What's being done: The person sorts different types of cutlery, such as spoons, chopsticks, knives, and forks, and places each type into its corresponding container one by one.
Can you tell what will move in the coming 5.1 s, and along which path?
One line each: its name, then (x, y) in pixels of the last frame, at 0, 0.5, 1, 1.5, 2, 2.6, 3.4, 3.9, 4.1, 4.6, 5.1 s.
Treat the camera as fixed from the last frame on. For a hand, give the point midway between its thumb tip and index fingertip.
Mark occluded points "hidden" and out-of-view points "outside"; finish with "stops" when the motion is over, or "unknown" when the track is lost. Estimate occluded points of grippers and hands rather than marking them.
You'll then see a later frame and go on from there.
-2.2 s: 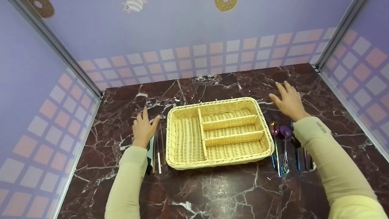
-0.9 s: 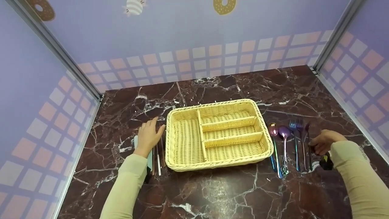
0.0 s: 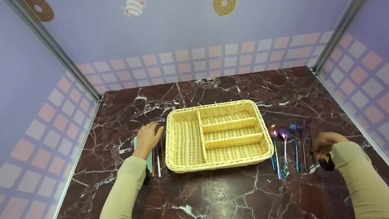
iridescent fork with purple head and green-gold handle: (311, 144) (293, 120) (273, 93) (228, 111) (203, 121) (194, 112) (194, 141) (196, 142) (197, 142) (198, 147) (198, 147)
left hand: (159, 123) (156, 113) (189, 105) (221, 109) (216, 116) (197, 110) (192, 132) (192, 135) (192, 136) (193, 131) (188, 128)

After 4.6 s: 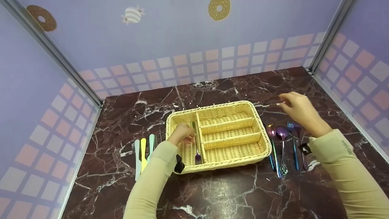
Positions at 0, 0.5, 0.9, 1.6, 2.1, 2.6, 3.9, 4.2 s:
dark purple metal fork: (301, 145) (301, 145) (301, 145) (298, 145) (303, 138) (291, 105) (197, 121) (200, 119)
left hand: (192, 132) (187, 130) (187, 131) (186, 130) (186, 130) (189, 125) (205, 116) (198, 117)
right hand: (277, 99) (303, 143) (302, 151) (300, 152) (300, 138) (285, 108) (217, 115) (221, 105)

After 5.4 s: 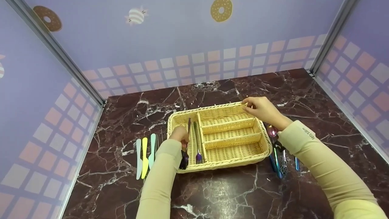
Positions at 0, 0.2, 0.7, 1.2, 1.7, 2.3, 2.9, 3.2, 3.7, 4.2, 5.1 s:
blue metal fork: (297, 164) (297, 164) (297, 164) (297, 164) (292, 145) (293, 145) (286, 110) (264, 100) (223, 112) (219, 121) (189, 132)
left hand: (185, 140) (185, 143) (189, 133) (190, 129) (188, 130) (185, 132) (186, 130) (194, 127) (217, 113) (218, 117) (187, 128)
right hand: (239, 104) (240, 104) (262, 100) unknown

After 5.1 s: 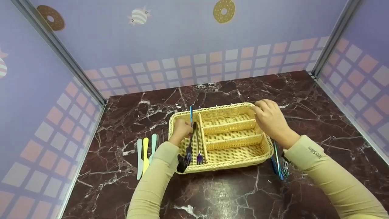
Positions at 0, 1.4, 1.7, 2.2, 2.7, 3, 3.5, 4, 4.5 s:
blue metal fork: (191, 133) (191, 142) (187, 141) stops
purple spoon with ornate handle: (285, 153) (285, 153) (285, 153) (285, 153) (284, 148) (282, 148) (284, 144) (289, 131) (268, 114)
left hand: (188, 128) (185, 138) (184, 131) (183, 125) (182, 126) (182, 126) (182, 125) (188, 122) (207, 120)
right hand: (252, 108) (269, 111) (281, 127) (284, 155) (282, 159) (281, 159) (284, 153) (288, 139) (275, 123)

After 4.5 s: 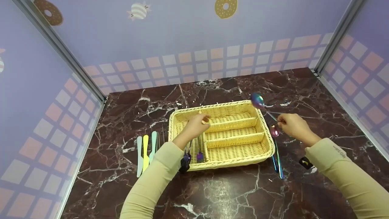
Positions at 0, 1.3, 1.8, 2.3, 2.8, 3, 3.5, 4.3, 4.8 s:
purple spoon with ornate handle: (272, 115) (231, 124) (229, 114) (229, 119) (209, 122) (209, 122) (211, 122) stops
pink-gold spoon with green-blue handle: (278, 151) (278, 151) (278, 151) (278, 151) (278, 151) (278, 151) (278, 151) (280, 149) (280, 143)
left hand: (208, 118) (231, 121) (226, 113) (226, 116) (225, 119) (225, 116) (223, 114) (209, 117) (199, 115)
right hand: (277, 121) (248, 119) (259, 108) (263, 109) (264, 110) (268, 111) (280, 143) (281, 157) (283, 148)

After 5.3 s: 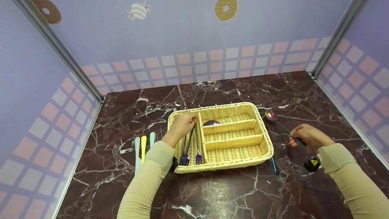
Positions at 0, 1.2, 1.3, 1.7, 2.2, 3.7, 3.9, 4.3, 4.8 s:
pink-gold spoon with green-blue handle: (286, 129) (228, 116) (228, 117) (225, 119) (222, 112) hidden (228, 122) stops
left hand: (195, 117) (227, 112) (227, 114) (227, 116) (221, 110) unknown
right hand: (286, 134) (241, 119) (240, 119) (239, 120) (249, 105) (259, 109) (267, 113) (273, 143) (267, 154)

